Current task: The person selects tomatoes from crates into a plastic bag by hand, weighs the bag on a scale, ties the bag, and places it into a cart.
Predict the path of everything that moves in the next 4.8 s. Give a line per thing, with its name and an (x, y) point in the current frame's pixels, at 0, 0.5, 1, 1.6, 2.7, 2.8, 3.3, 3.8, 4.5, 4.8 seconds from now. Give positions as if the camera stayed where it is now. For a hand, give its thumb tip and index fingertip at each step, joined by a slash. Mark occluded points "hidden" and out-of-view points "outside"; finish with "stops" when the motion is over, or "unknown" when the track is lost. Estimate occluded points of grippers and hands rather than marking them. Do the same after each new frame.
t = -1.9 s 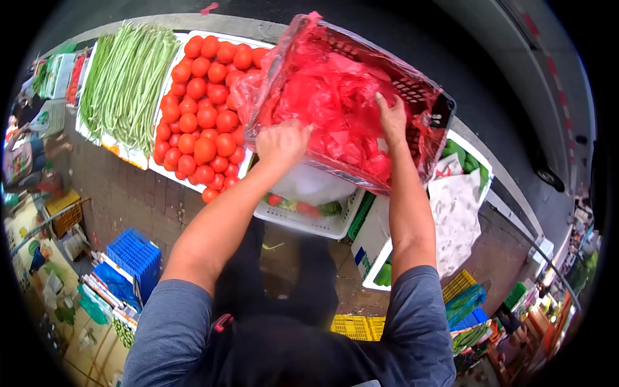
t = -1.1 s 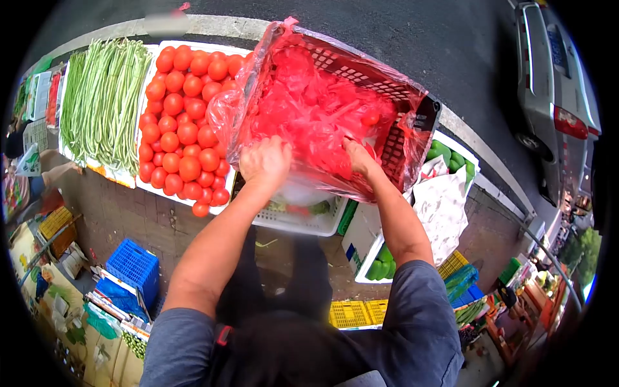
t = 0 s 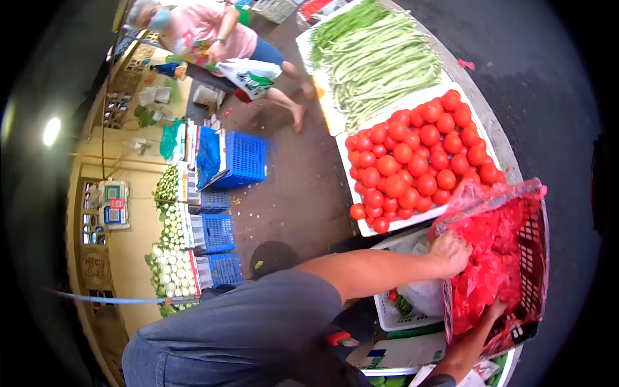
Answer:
red tomato: hidden hidden (500, 301) (473, 263) (473, 261) (473, 262) (473, 261) (475, 258) (481, 263) (485, 294)
red tomato: hidden hidden hidden hidden (502, 304) (502, 304) (503, 312) (504, 321) (481, 353) (482, 349)
left hand: (463, 257)/(461, 252) (468, 262)/(465, 253) (474, 277)/(481, 244) (467, 278)/(481, 248) (470, 276)/(480, 245) (471, 276)/(481, 244) (468, 276)/(479, 244) (471, 271)/(483, 243) (476, 287)/(493, 247) (483, 313)/(497, 289)
right hand: (498, 290)/(496, 296) (495, 302)/(492, 310) (493, 303)/(507, 303) (512, 304)/(515, 306) (462, 318)/(462, 317) (475, 318)/(477, 315) (496, 298)/(506, 301) (500, 319)/(513, 322) (476, 344)/(492, 361) (474, 344)/(491, 360)

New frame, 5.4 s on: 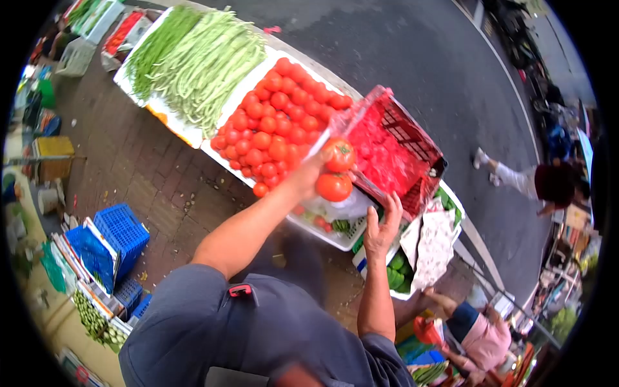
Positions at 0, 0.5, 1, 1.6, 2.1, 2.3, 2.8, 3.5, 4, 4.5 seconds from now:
red tomato: (339, 155) (183, 258) (98, 231) (62, 162) (44, 121) (34, 108) (34, 105) hidden hidden (20, 163)
red tomato: (334, 186) (203, 275) (115, 249) (77, 174) (53, 128) (41, 122) (33, 118) (21, 134) hidden hidden
left hand: (336, 151)/(350, 153) (177, 260)/(194, 245) (93, 233)/(106, 220) (61, 165)/(71, 158) (44, 127)/(52, 117) (36, 120)/(40, 113) (29, 121)/(31, 118) (18, 140)/(19, 143) (15, 169)/(16, 169) (14, 172)/(15, 172)
right hand: (374, 209)/(389, 196) (259, 244)/(264, 230) (126, 221)/(126, 217) (59, 163)/(62, 151) (40, 124)/(44, 117) (32, 109)/(37, 103) (34, 105)/(35, 108) unknown

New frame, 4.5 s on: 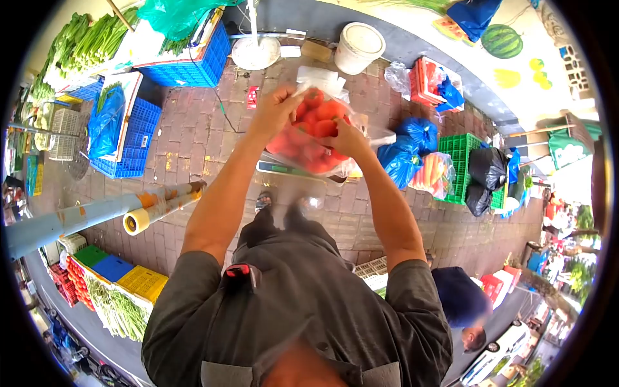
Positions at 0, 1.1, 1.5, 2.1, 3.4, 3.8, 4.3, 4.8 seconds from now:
red tomato: hidden (352, 136) (351, 139) (296, 115) hidden hidden hidden hidden
left hand: (300, 98)/(305, 96) (310, 104)/(296, 79) (311, 109)/(294, 81) (292, 99)/(289, 101) (290, 115)/(274, 88) (295, 114)/(279, 88) (250, 220)/(248, 212) (173, 251)/(174, 247)
right hand: (321, 141)/(337, 121) (365, 127)/(359, 120) (364, 133)/(358, 125) (298, 116)/(311, 104) (366, 180)/(375, 174) (357, 172)/(363, 165) (285, 177)/(285, 172) (219, 233)/(219, 228)

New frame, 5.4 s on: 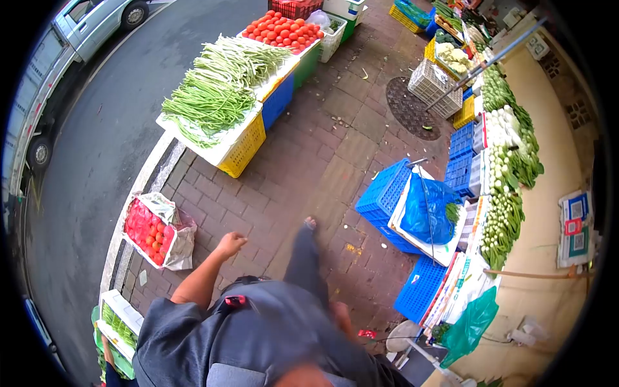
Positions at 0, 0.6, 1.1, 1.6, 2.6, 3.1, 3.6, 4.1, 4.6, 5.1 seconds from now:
red tomato: hidden hidden hidden (309, 27) (309, 27) (309, 27) (309, 27) (309, 27) (309, 27) (305, 12)
left hand: (247, 239)/(244, 238) (264, 162)/(263, 168) (255, 71)/(254, 77) (297, 74)/(295, 80) (304, 45)/(303, 50) (305, 47)/(304, 52) (305, 49)/(304, 54) (301, 54)/(301, 58) (311, 53)/(311, 58) (312, 50)/(312, 55)
right hand: (328, 303)/(329, 303) (386, 133)/(385, 135) (357, 83)/(357, 84) (334, 42)/(334, 43) (318, 29)/(319, 31) (316, 31)/(317, 32) (312, 25)/(313, 27) (319, 33)/(320, 33) (307, 24)/(311, 26) (305, 7)/(302, 12)

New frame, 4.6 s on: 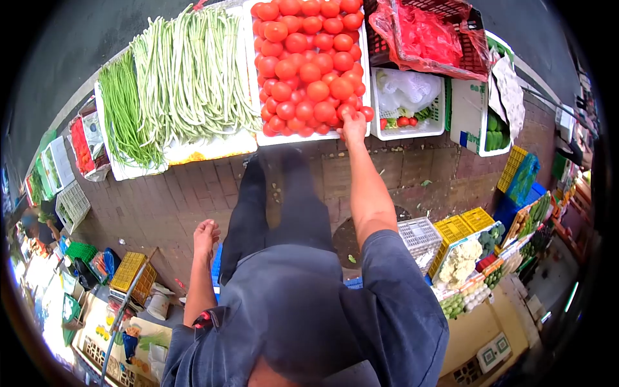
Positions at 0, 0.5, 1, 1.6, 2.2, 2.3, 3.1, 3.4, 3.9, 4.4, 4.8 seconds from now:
red tomato: (346, 112) (333, 122) (215, 175) (149, 188) (90, 256) (95, 267) (115, 322) (119, 321) (115, 320) hidden hidden
left hand: (211, 222)/(212, 221) (212, 226)/(213, 223) (185, 263)/(188, 260) (182, 280)/(185, 279) (154, 276)/(157, 273) (152, 278)/(154, 275) (124, 269)/(122, 267) (121, 285)/(122, 281) (125, 285)/(126, 280) (131, 289)/(133, 285) (111, 293)/(114, 290)
right hand: (344, 111)/(355, 111) (345, 116)/(327, 115) (209, 171)/(213, 176) (145, 191)/(148, 190) (89, 261)/(91, 256) (95, 273)/(95, 266) (115, 323)/(114, 323) (118, 320)/(119, 320) (115, 321)/(115, 321) (96, 295)/(95, 293) (89, 270)/(90, 266)

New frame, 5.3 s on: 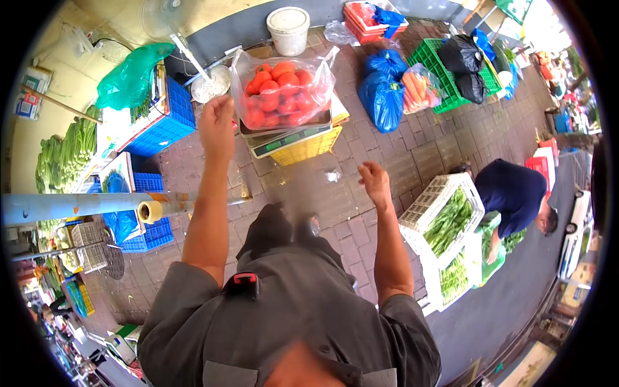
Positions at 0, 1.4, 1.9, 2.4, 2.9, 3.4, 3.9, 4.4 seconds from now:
clear plastic bag of tomatoes: (281, 94) (296, 83) (321, 62) (428, 145) (395, 232) (377, 252) (399, 236) (471, 171)
left hand: (231, 99)/(229, 98) (258, 46)/(268, 53) (299, 23)/(307, 40) (436, 126)/(425, 122) (395, 148)/(390, 145) (393, 151)/(383, 150) (405, 138)/(400, 139) (387, 100)/(382, 104)
right hand: (362, 167)/(364, 163) (256, 54)/(254, 62) (303, 24)/(307, 34) (439, 117)/(432, 117) (415, 233)/(407, 235) (401, 268)/(397, 271) (428, 246)/(425, 248) (502, 174)/(502, 174)

